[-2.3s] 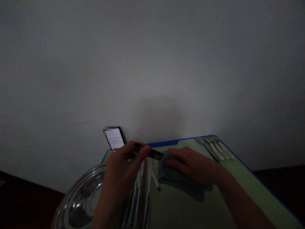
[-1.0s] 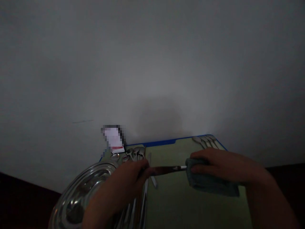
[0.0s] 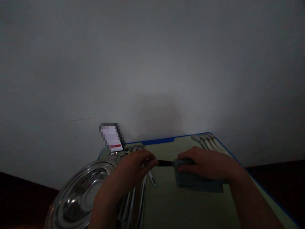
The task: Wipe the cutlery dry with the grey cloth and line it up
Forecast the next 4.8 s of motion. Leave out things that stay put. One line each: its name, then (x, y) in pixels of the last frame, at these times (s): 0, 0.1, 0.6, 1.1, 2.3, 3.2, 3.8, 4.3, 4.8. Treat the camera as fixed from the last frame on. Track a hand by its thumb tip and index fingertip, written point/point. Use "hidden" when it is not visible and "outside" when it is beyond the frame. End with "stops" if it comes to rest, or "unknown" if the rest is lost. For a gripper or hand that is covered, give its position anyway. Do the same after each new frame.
grey cloth: (196, 178) (198, 177) (199, 179) (191, 190) (214, 175) (201, 180) (202, 185) (228, 179) (213, 191)
steel table knife: (172, 163) (173, 162) (173, 164) hidden (182, 161) (171, 166) (172, 167) (174, 163) (177, 170)
left hand: (157, 161)/(157, 164) (152, 160)/(152, 161) (159, 166)/(159, 169) (167, 174)/(168, 180) (158, 166)/(152, 170) (156, 168)/(145, 174) (154, 171)/(145, 175) (144, 173)/(144, 168) (157, 171)/(153, 171)
right hand: (180, 169)/(179, 170) (182, 167)/(181, 169) (181, 170)/(181, 171) (171, 180)/(174, 180) (192, 160)/(193, 164) (180, 166)/(185, 171) (184, 174)/(184, 171) (208, 168)/(205, 167) (192, 180)/(185, 172)

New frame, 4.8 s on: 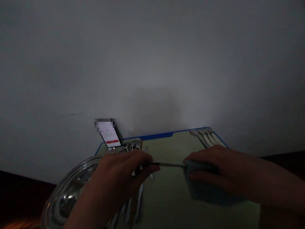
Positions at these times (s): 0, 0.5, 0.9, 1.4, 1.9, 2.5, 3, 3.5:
grey cloth: (212, 186) (221, 185) (221, 185) (220, 188) (220, 189) (221, 189) (219, 187) (209, 180)
steel table knife: (175, 165) (171, 167) (172, 167) (173, 171) (174, 171) (175, 171) (169, 165) (172, 160)
left hand: (155, 167)/(150, 167) (144, 170)/(143, 164) (148, 170)/(141, 171) (150, 174)/(154, 174) (151, 177)/(161, 170) (154, 177)/(168, 169) (147, 168)/(151, 156) (159, 162)/(159, 160)
right hand: (192, 176)/(184, 167) (206, 178)/(191, 164) (205, 178)/(190, 165) (200, 180)/(187, 171) (200, 181)/(187, 173) (202, 184)/(186, 171) (199, 177)/(185, 167) (190, 174)/(185, 171)

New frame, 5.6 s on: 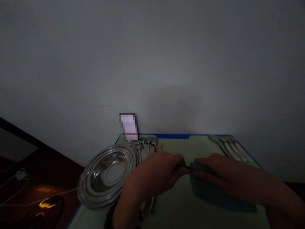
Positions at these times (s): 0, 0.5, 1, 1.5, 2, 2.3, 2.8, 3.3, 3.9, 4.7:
grey cloth: hidden hidden (209, 183) (217, 175) (213, 174) (189, 168) (199, 181) stops
steel table knife: (187, 167) (182, 161) (180, 158) (188, 150) (192, 149) (181, 142) (188, 152) (183, 143) (211, 149) (216, 152)
left hand: (186, 171)/(182, 173) (169, 158)/(166, 161) (173, 157)/(169, 160) (158, 142)/(159, 145) (166, 141)/(165, 143) (160, 126)/(159, 130) (160, 122)/(159, 125) (155, 120)/(154, 120) (177, 145)/(175, 142) (172, 152)/(169, 152)

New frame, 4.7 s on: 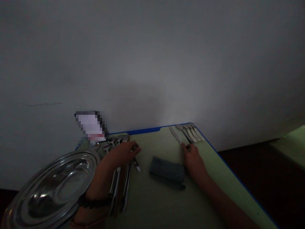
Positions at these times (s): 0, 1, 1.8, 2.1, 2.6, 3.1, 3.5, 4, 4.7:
grey cloth: (167, 171) (161, 174) (153, 158) (153, 158) (153, 158) (152, 155) (154, 157) (149, 130) (170, 121)
steel table knife: (179, 141) (178, 150) stops
steel spoon: (135, 163) (135, 163) (135, 163) (135, 163) (124, 147) (123, 146) (97, 152) hidden hidden
left hand: (140, 149)/(139, 149) (126, 150)/(127, 151) (134, 154)/(133, 149) (133, 151)/(130, 145) (132, 152)/(130, 147) (130, 148)/(127, 141) (125, 146)/(129, 141) (109, 139)/(114, 130) (116, 154)/(122, 142)
right hand: (188, 153)/(181, 145) (161, 174)/(157, 162) (151, 157)/(151, 148) (151, 157)/(151, 148) (151, 157)/(151, 148) (150, 160)/(153, 153) (153, 153)/(154, 152) (157, 124)/(157, 122) (165, 117)/(167, 116)

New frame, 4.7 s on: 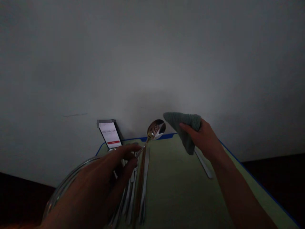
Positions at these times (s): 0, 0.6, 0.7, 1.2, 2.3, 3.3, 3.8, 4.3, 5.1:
grey cloth: (185, 128) (173, 148) (174, 146) (179, 130) (188, 132) (197, 128) (180, 137) (177, 175) (197, 179)
steel spoon: (144, 146) hidden hidden (168, 155) hidden (168, 138) hidden hidden (167, 170)
left hand: (136, 163)/(140, 150) (147, 168)/(152, 162) (149, 166)/(154, 160) (159, 168)/(163, 171) (154, 174)/(155, 180) unknown
right hand: (180, 125)/(182, 123) (169, 143)/(170, 136) (171, 138)/(173, 138) (192, 119)/(181, 118) (191, 117)/(182, 119) (202, 115)/(191, 113) (185, 124)/(176, 127) (168, 165)/(167, 165) (184, 172)/(180, 172)

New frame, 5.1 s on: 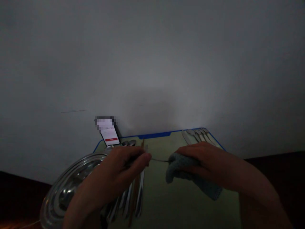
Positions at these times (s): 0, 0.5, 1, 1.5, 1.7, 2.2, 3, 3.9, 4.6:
grey cloth: (192, 174) (185, 179) (197, 185) (207, 177) (192, 169) (185, 172) (202, 182) (186, 199) (171, 178)
steel spoon: (162, 161) (158, 165) (164, 169) (158, 163) (157, 163) (156, 166) (157, 158) (168, 182) (158, 167)
left hand: (148, 157)/(147, 166) (156, 171)/(152, 164) (157, 174)/(158, 166) (139, 165)/(137, 158) (140, 163)/(139, 158) (146, 169)/(144, 164) (140, 155)/(136, 151) (165, 177)/(161, 180) (150, 163)/(147, 162)
right hand: (180, 167)/(175, 167) (175, 171)/(169, 173) (182, 176)/(181, 178) (189, 166)/(187, 169) (181, 150)/(178, 157) (178, 152)/(169, 145) (182, 163)/(181, 168) (179, 187)/(176, 184) (166, 172)/(165, 169)

